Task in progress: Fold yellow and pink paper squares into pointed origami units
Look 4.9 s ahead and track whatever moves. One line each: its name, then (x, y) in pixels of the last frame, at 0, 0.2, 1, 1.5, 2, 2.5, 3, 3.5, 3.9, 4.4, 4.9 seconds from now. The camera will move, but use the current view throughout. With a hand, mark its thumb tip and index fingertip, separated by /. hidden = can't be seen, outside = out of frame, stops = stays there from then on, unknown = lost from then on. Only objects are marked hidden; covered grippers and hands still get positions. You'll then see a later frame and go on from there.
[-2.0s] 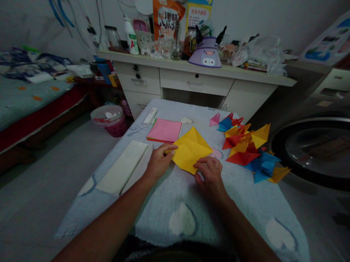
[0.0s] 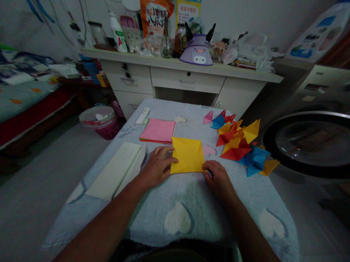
left hand: (170, 169)/(178, 163) (170, 169)/(179, 168) (181, 169)/(180, 170) (178, 169)/(176, 170) (178, 167)/(179, 157) (181, 175)/(186, 172) (177, 179)/(184, 174) (164, 179)/(171, 176) (165, 179)/(171, 175) (166, 179)/(172, 174) (166, 171)/(173, 168)
right hand: (206, 172)/(203, 170) (206, 173)/(202, 170) (204, 171)/(202, 171) (205, 171)/(203, 172) (203, 168)/(204, 171) (205, 168)/(205, 168) (201, 169)/(207, 168) (210, 169)/(212, 167) (215, 166)/(215, 163) (185, 166)/(181, 167) (185, 168)/(181, 167)

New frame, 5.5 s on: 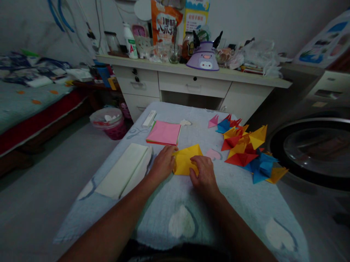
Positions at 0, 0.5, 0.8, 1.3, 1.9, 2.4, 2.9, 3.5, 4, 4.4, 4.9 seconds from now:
left hand: (172, 159)/(179, 151) (172, 160)/(178, 156) (180, 162)/(183, 160) (182, 177)/(183, 173) stops
right hand: (193, 169)/(190, 161) (196, 171)/(191, 163) (189, 171)/(187, 171) (189, 175)/(187, 170) (191, 175)/(191, 168) (200, 175)/(192, 167) (201, 177)/(192, 167) (194, 172)/(193, 167) (199, 176)/(193, 168) stops

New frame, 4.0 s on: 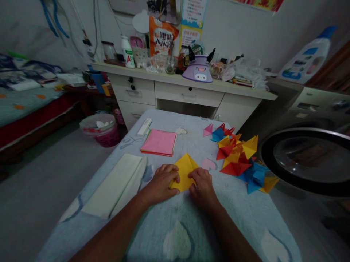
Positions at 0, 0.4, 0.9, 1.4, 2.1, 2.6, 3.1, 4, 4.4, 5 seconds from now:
left hand: (176, 192)/(178, 184) (176, 192)/(178, 184) (176, 191)/(178, 184) (175, 191)/(178, 183) (175, 190)/(178, 183) (174, 191)/(178, 183) (174, 192)/(178, 183) (175, 190)/(179, 182) (169, 172)/(173, 170) (169, 172)/(175, 170)
right hand: (195, 186)/(189, 178) (196, 186)/(188, 178) (194, 185)/(188, 178) (195, 186)/(188, 178) (188, 185)/(187, 178) (187, 186)/(187, 178) (189, 186)/(189, 173) (205, 179)/(203, 161) (200, 177)/(194, 174) (193, 185)/(187, 173)

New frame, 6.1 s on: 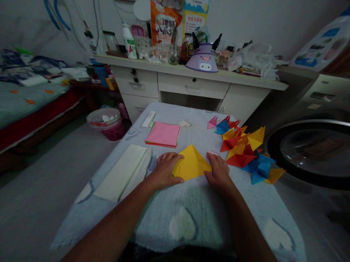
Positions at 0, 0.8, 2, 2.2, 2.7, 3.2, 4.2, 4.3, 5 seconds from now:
yellow paper square: (191, 163) (188, 161) (189, 155) (189, 156) (188, 162) stops
left hand: (181, 181)/(184, 159) (183, 181)/(184, 161) (180, 167)/(183, 152) (182, 165)/(183, 155) (167, 166)/(180, 160) (172, 177)/(183, 172) (179, 171)/(180, 161) (179, 169)/(179, 158) (178, 169)/(181, 167)
right hand: (207, 171)/(207, 154) (196, 173)/(190, 163) (202, 176)/(198, 173) (203, 175)/(200, 175) (206, 178)/(200, 177) (205, 178)/(201, 178) (207, 177)/(206, 178) stops

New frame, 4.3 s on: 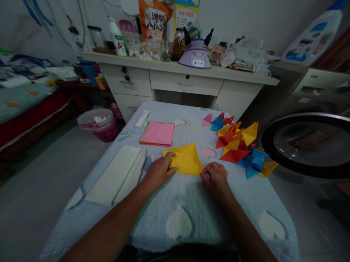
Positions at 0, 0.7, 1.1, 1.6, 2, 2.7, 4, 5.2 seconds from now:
left hand: (174, 168)/(175, 157) (174, 167)/(177, 166) (183, 180)/(187, 174) (188, 188)/(190, 173) (180, 190)/(181, 174) (172, 188)/(170, 174) (164, 155)/(171, 147) (167, 158)/(173, 161)
right hand: (203, 173)/(204, 175) (203, 173)/(204, 173) (206, 173)/(203, 172) (196, 172)/(203, 171) (200, 172)/(204, 171) (206, 172)/(203, 170) (191, 173)/(188, 161) (204, 169)/(198, 166)

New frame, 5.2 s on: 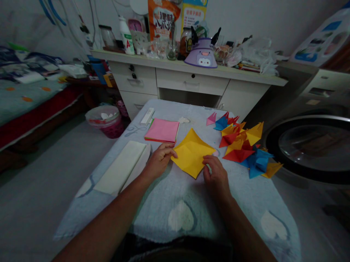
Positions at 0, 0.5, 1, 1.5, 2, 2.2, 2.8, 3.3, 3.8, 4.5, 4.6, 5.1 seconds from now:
left hand: (170, 154)/(177, 158) (173, 160)/(181, 151) (175, 163)/(184, 154) (174, 166)/(182, 166) (179, 172)/(187, 169) (180, 170)/(185, 171) (181, 167)/(180, 167) (181, 163)/(177, 167) (180, 161)/(176, 165) stops
right hand: (207, 167)/(201, 163) (202, 172)/(198, 162) (205, 169)/(201, 168) (206, 172)/(201, 171) (205, 173)/(202, 171) (205, 173)/(199, 170) (203, 172)/(201, 172) (205, 170)/(203, 171) (205, 171)/(205, 172) stops

